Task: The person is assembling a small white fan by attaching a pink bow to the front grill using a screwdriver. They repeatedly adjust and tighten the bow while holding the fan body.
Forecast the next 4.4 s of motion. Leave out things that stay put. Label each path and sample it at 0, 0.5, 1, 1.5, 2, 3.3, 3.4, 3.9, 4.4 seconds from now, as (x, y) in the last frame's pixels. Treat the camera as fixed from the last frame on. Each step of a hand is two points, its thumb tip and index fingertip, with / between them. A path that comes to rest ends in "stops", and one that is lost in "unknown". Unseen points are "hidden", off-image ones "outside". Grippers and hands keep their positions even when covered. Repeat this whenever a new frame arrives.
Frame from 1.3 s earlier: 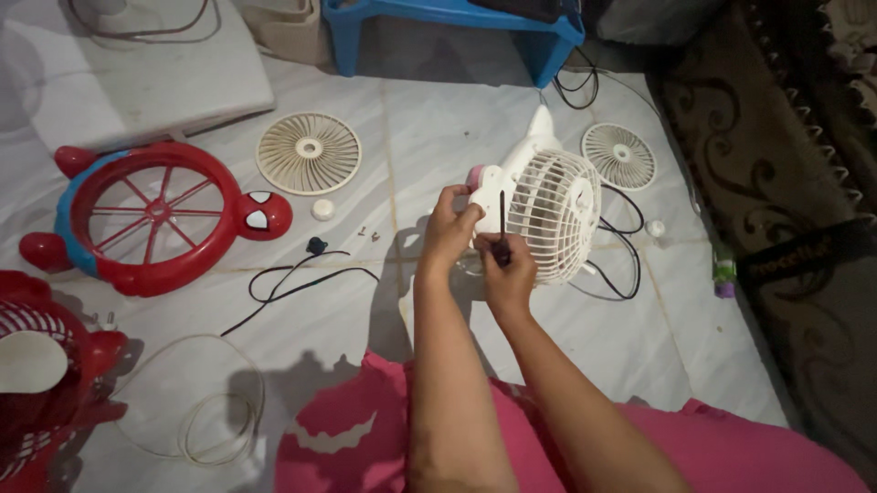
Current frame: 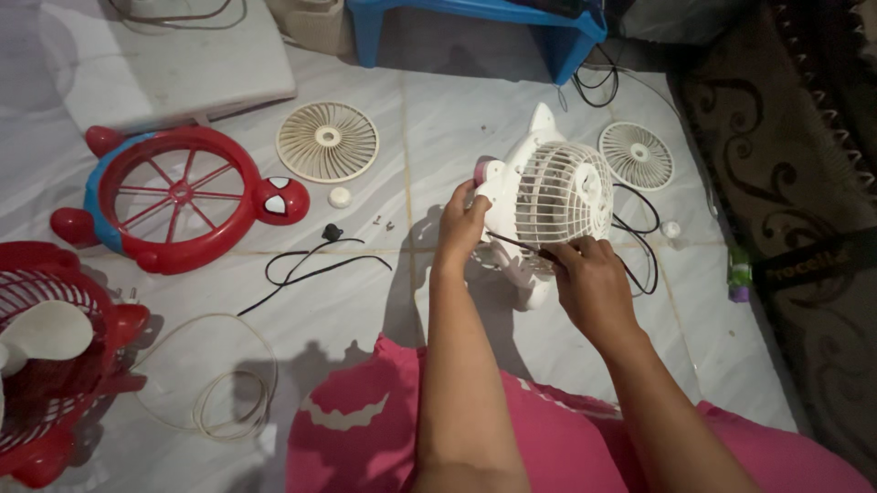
right hand: (559, 268)/(549, 246) (562, 263)/(545, 248) (555, 271)/(555, 230) (565, 251)/(577, 228) (582, 252)/(587, 230) (573, 253)/(582, 240) (564, 262)/(575, 245) (574, 270)/(592, 225) (569, 270)/(577, 236)

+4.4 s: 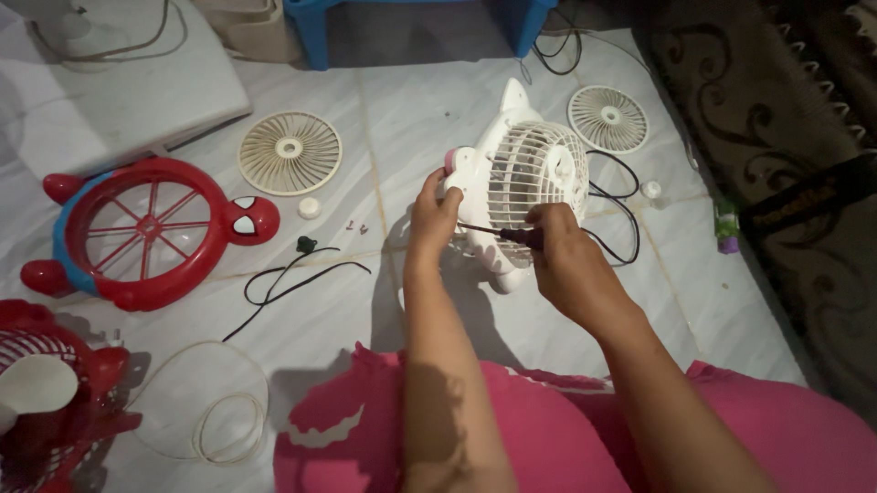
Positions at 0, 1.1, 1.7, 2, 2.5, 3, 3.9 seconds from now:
dark-handled screwdriver: (504, 234) (506, 231) (504, 231) (507, 233) (521, 227) (514, 235) (518, 235)
right hand: (533, 250)/(535, 214) (528, 231)/(545, 204) (527, 245)/(542, 201) (523, 232)/(537, 212) (532, 241)/(544, 206) (529, 233)/(546, 215) (535, 239)/(549, 216)

